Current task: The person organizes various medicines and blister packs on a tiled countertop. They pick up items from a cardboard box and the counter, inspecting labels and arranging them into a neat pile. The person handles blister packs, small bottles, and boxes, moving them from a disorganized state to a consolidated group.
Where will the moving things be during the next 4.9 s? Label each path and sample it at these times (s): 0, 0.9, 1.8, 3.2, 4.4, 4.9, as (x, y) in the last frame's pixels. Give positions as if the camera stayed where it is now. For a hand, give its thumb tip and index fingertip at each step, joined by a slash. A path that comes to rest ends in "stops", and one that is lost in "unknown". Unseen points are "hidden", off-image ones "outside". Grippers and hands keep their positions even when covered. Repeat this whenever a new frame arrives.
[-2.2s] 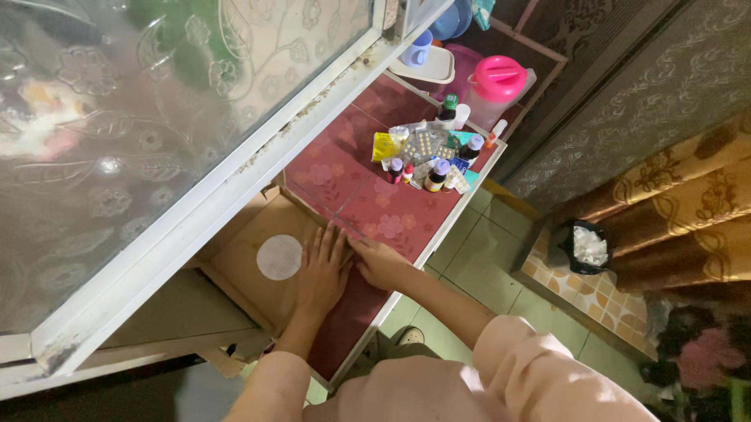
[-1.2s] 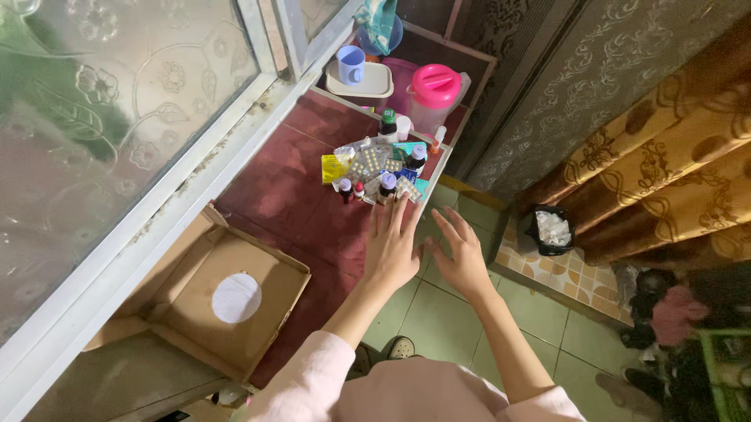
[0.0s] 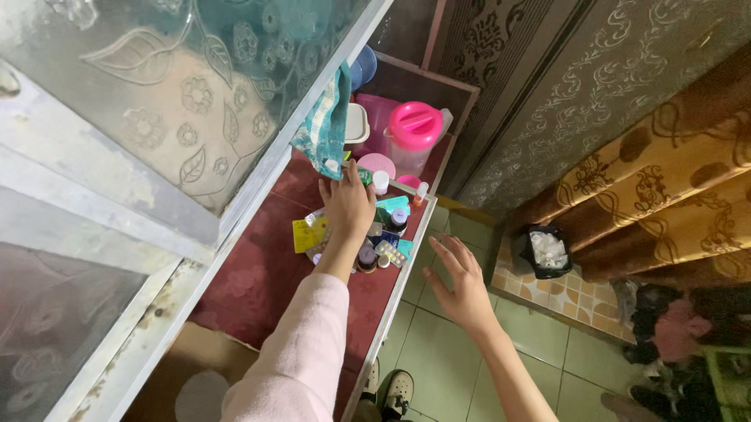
brown bottle with green cap and white label: (365, 179) (356, 179) (383, 365) (373, 366) (350, 332) (355, 347)
left hand: (371, 189)/(350, 160) (360, 178)/(341, 160) (392, 360)/(379, 328) (394, 420)/(351, 369) (374, 375)/(349, 332) (384, 389)/(351, 344)
right hand: (426, 272)/(433, 238) (423, 291)/(428, 256) (385, 382)/(391, 329) (383, 421)/(404, 351) (386, 392)/(375, 369) (401, 380)/(400, 346)

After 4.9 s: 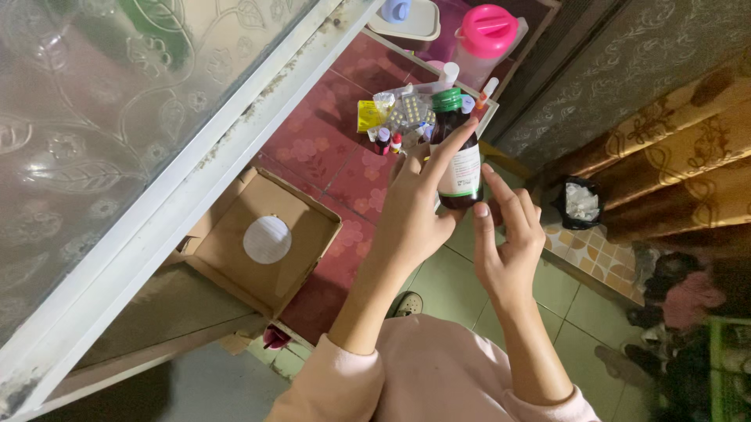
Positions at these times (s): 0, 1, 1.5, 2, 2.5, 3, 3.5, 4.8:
brown bottle with green cap and white label: (455, 152) (450, 148) (448, 148) (447, 151) (453, 153) (460, 159) (478, 157) (490, 168)
left hand: (464, 207)/(470, 124) (454, 202)/(462, 117) (450, 204)/(461, 118) (444, 207)/(460, 119) (449, 212)/(464, 126) (464, 215)/(463, 132) (469, 218)/(475, 129) (473, 213)/(464, 152)
right hand: (478, 204)/(487, 171) (473, 215)/(475, 186) (472, 217)/(476, 188) (467, 218)/(472, 186) (462, 218)/(464, 192) (471, 215)/(489, 176) (475, 213)/(505, 172) (491, 209)/(490, 173)

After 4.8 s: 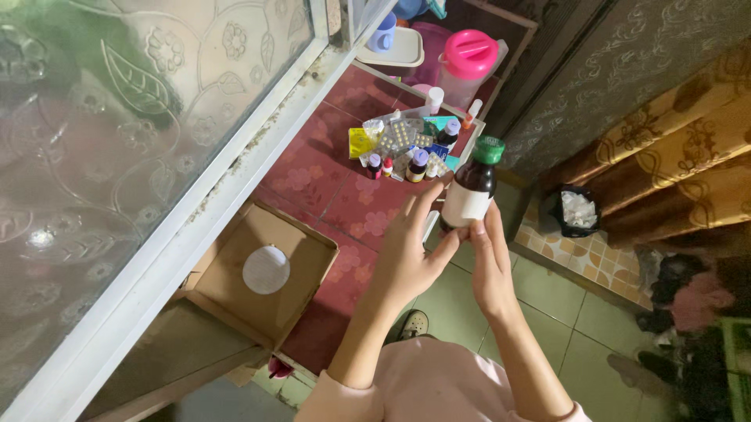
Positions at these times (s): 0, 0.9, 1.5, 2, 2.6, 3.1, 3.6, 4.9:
brown bottle with green cap and white label: (472, 188) (316, 192) hidden hidden hidden hidden hidden (258, 185)
brown bottle with lilac cap and blue label: (447, 135) (447, 135) (447, 135) (447, 135) (447, 135) (447, 135) (447, 128) (446, 173)
left hand: (459, 232)/(444, 176) (340, 250)/(308, 217) (308, 251)/(270, 219) (341, 236)/(316, 203) (421, 198)/(422, 154) (414, 180)/(426, 145) (410, 190)/(424, 148) (442, 218)/(433, 140)
right hand: (477, 226)/(474, 191) (308, 209)/(318, 179) (273, 205)/(266, 189) (322, 203)/(308, 185) (434, 171)/(422, 140) (447, 147)/(452, 114) (449, 142)/(449, 121) (456, 157)/(465, 121)

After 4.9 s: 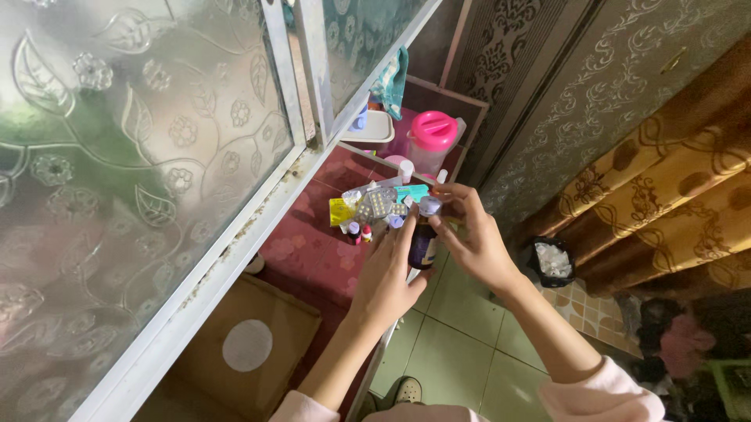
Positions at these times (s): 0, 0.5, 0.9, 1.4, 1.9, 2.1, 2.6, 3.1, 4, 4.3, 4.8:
brown bottle with lilac cap and blue label: (424, 237) (421, 243) (430, 245) (423, 231) (421, 227) (419, 227) (422, 228) (424, 227) (420, 224) (422, 228) (441, 235)
left hand: (426, 274)/(412, 207) (431, 280)/(395, 214) (432, 287)/(436, 224) (424, 270)/(431, 212) (422, 264)/(431, 208) (423, 266)/(430, 210) (426, 264)/(432, 210) (426, 267)/(435, 209) (423, 261)/(429, 205) (421, 265)/(432, 210) (431, 268)/(436, 211)
right hand: (434, 219)/(439, 188) (443, 273)/(429, 248) (450, 270)/(432, 254) (444, 291)/(436, 256) (438, 295)/(426, 264) (440, 295)/(428, 261) (451, 288)/(449, 252) (445, 293)/(435, 261) (447, 291)/(442, 255) (440, 280)/(449, 245) (432, 267)/(441, 239)

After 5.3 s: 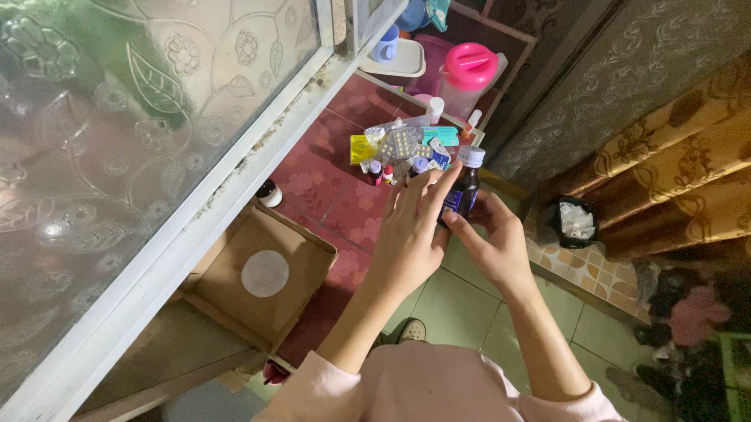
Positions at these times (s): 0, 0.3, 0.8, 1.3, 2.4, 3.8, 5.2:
brown bottle with lilac cap and blue label: (462, 190) (458, 191) (472, 185) (478, 176) (444, 200) (432, 194) hidden
left hand: (441, 223)/(455, 161) (414, 225)/(425, 156) (419, 236)/(432, 165) (426, 239)/(439, 169) (441, 224)/(426, 199) (438, 223)/(422, 215) (322, 248)/(308, 229)
right hand: (448, 217)/(457, 196) (449, 221)/(463, 201) (461, 209)/(471, 197) (463, 206)/(475, 193) (443, 232)/(458, 202) (440, 234)/(460, 204) (293, 216)/(291, 208)

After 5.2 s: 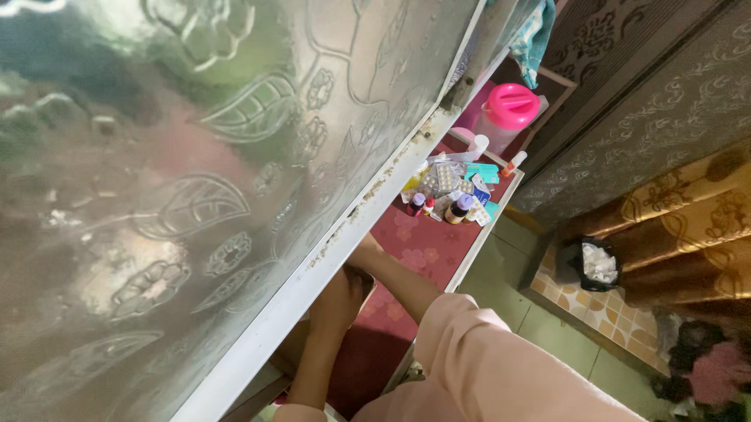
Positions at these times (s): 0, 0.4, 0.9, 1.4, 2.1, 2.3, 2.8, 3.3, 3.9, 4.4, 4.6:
brown bottle with lilac cap and yellow label: (459, 210) (459, 210) (459, 210) (459, 210) (457, 215) (464, 222) (492, 235) (498, 221) (497, 212) (504, 215) (502, 215)
left hand: (359, 277)/(345, 257) (388, 279)/(368, 242) (452, 278)/(456, 242) (452, 267)/(457, 230) (436, 247)/(441, 218) (449, 261)/(447, 213) (488, 272)/(482, 206) (487, 257)/(506, 205) (491, 249)/(511, 193) (491, 253)/(518, 194) (489, 257)/(515, 197)
right hand: (324, 240)/(322, 230) (369, 255)/(361, 230) (478, 255)/(477, 223) (461, 224)/(463, 192) (456, 217)/(456, 194) (463, 213)/(469, 187) (497, 213)/(509, 192) (487, 256)/(509, 210) (518, 273)/(530, 234) (505, 284)/(501, 252) (506, 283)/(502, 252)

